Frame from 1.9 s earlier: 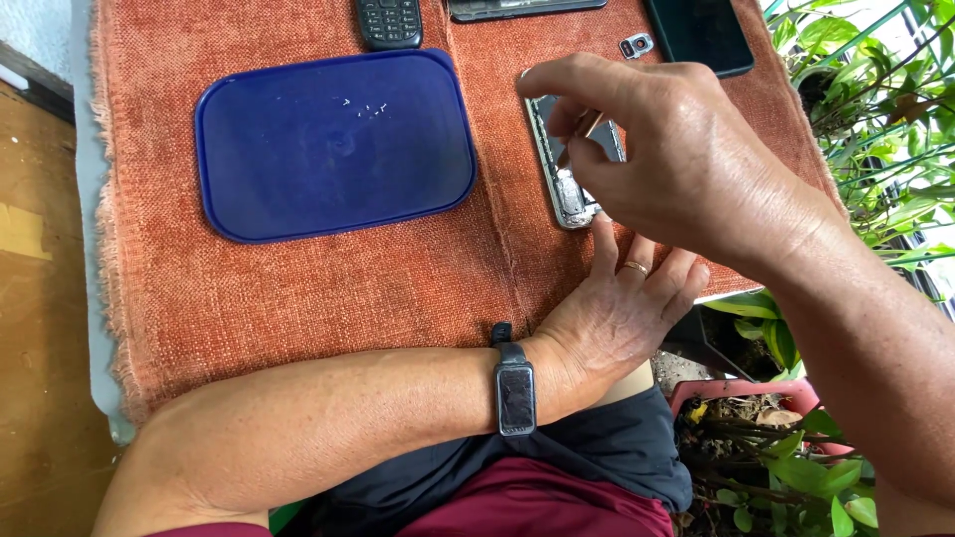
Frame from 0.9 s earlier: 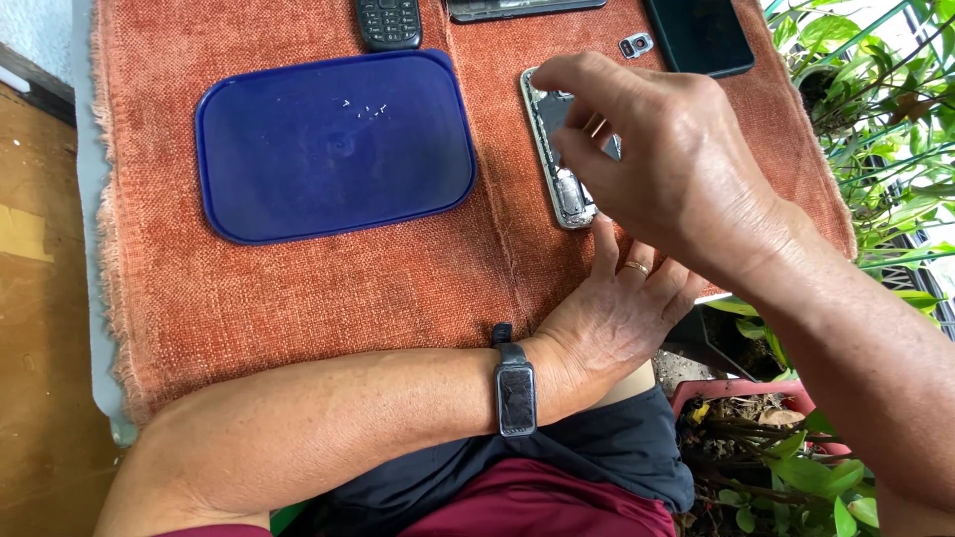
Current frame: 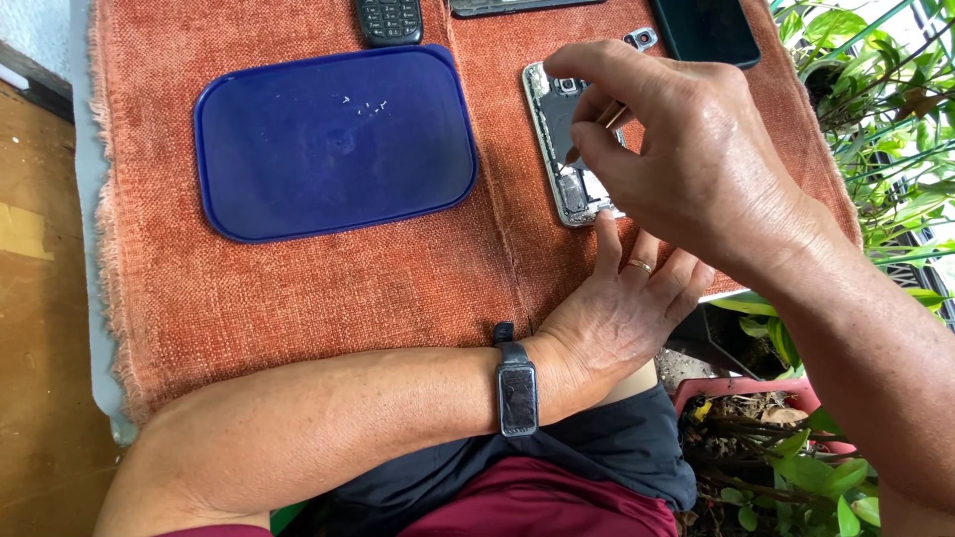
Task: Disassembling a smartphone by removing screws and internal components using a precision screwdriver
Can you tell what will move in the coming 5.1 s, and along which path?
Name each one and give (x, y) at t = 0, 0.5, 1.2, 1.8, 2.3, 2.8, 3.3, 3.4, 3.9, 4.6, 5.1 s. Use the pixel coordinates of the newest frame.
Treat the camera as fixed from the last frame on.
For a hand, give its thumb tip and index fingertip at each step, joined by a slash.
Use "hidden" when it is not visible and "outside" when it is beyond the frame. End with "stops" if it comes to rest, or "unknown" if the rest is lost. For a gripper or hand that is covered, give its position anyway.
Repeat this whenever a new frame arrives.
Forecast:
precision screwdriver: (610, 116) (605, 119) (607, 119) (599, 121) (602, 121) (603, 122) (613, 112) (613, 109) (505, 38) (537, 15) (796, 148)
left hand: (672, 290)/(712, 244) (671, 289)/(713, 242) (672, 293)/(709, 246) (673, 295)/(708, 249) (670, 289)/(711, 245) (672, 298)/(712, 247) (671, 298)/(710, 248) (671, 300)/(709, 249) (418, 173)/(415, 190) (377, 84)/(342, 118) (501, 134)/(461, 191)
right hand: (598, 123)/(549, 71) (597, 122)/(547, 78) (599, 125)/(546, 75) (595, 129)/(537, 78) (589, 124)/(540, 79) (590, 123)/(543, 78) (598, 121)/(553, 70) (597, 114)/(552, 66) (482, 46)/outside (513, 1)/(519, 10) (782, 133)/(799, 66)

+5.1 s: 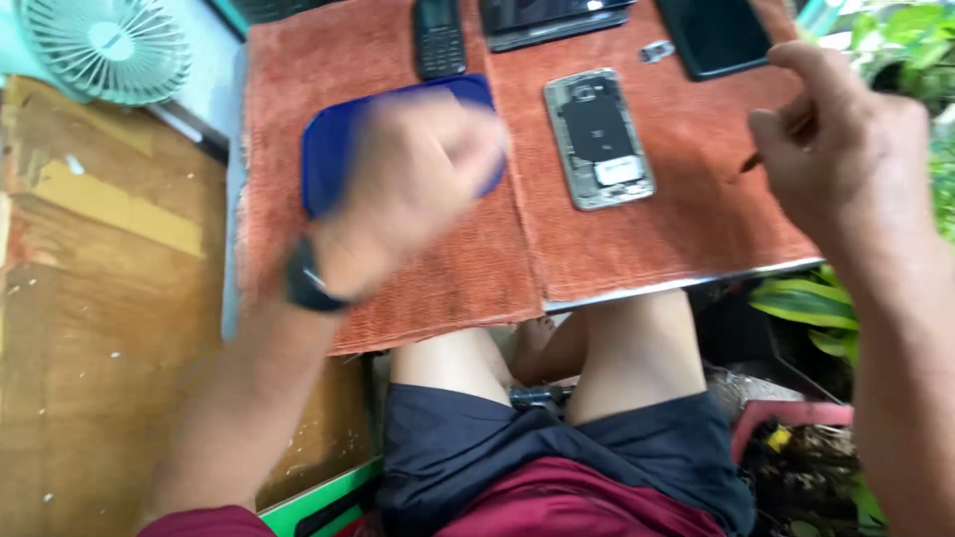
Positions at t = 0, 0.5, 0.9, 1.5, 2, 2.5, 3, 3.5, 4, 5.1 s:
precision screwdriver: (791, 128) (826, 66) (632, 70) (592, 147) (590, 148) (572, 152) hidden hidden hidden (585, 164)
opened smartphone with exposed internals: (598, 139) (598, 139) (598, 139) (598, 139) (598, 139) (598, 139) (598, 139) (576, 138) (558, 137) (558, 137)
left hand: (487, 123)/(461, 168) (664, 294)/(709, 275) (678, 294)/(720, 267) (690, 304)/(723, 269) (683, 305)/(724, 268) (683, 304)/(724, 265) (693, 310)/(723, 267) (688, 297)/(720, 248) (633, 292)/(679, 264) (507, 195)/(501, 217)
right hand: (776, 116)/(778, 54) (770, 66)/outside (599, 78)/(604, 32) (588, 124)/(594, 114) (587, 131)/(596, 115) (574, 131)/(584, 140) (547, 144)/(553, 127) (566, 148)/(554, 143) (552, 106)/(536, 104) (591, 127)/(556, 111)

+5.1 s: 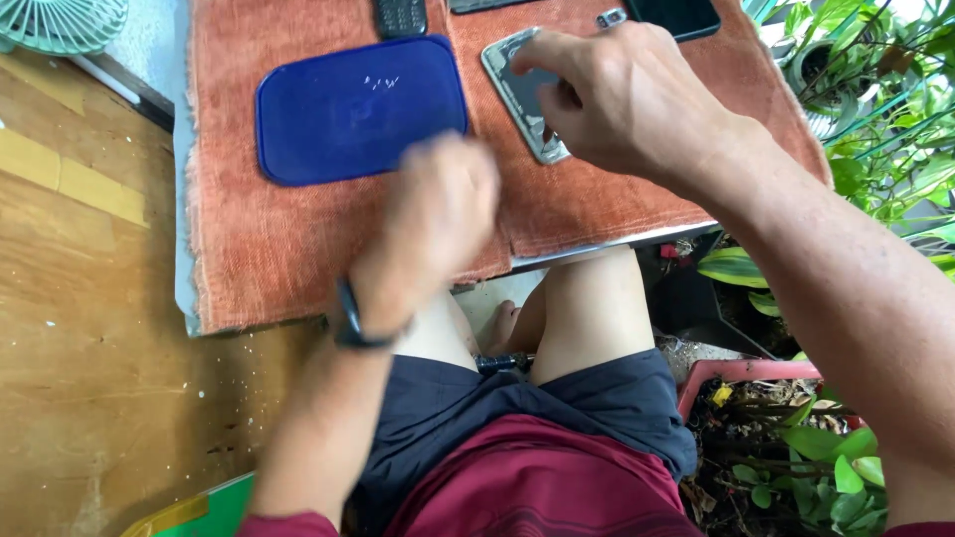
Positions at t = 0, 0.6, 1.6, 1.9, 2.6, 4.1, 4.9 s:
opened smartphone with exposed internals: (531, 97) (542, 131) (590, 195) stops
left hand: (481, 153)/(474, 176) (570, 83)/(548, 49) (516, 264)/(529, 229) (534, 314)/(548, 279) (538, 328)/(560, 294) (612, 385)/(643, 340) (601, 377)/(633, 332)
right hand: (561, 85)/(528, 69) (571, 103)/(546, 85) (538, 144)/(498, 126) (537, 193)/(509, 179) (578, 234)/(548, 216) (584, 251)/(540, 219) (570, 238)/(553, 222)

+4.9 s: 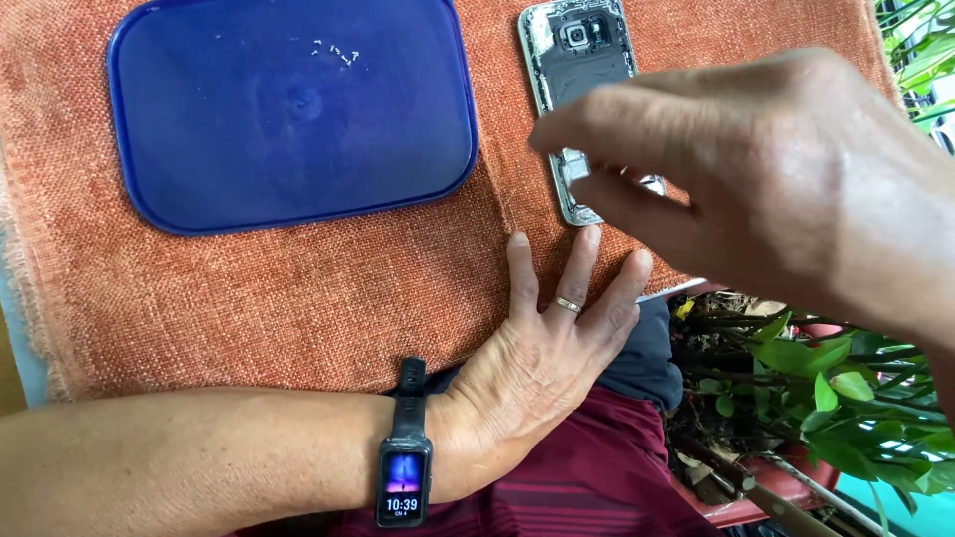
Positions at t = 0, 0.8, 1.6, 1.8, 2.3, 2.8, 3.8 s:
left hand: (602, 338)/(639, 280) (608, 340)/(637, 287) (614, 353)/(653, 298) (618, 357)/(657, 302) (618, 354)/(659, 293) stops
right hand: (581, 178)/(556, 153) (575, 181)/(542, 165) (586, 179)/(539, 155) (566, 177)/(544, 146) (581, 176)/(533, 158) (566, 178)/(528, 148) (577, 179)/(534, 154)

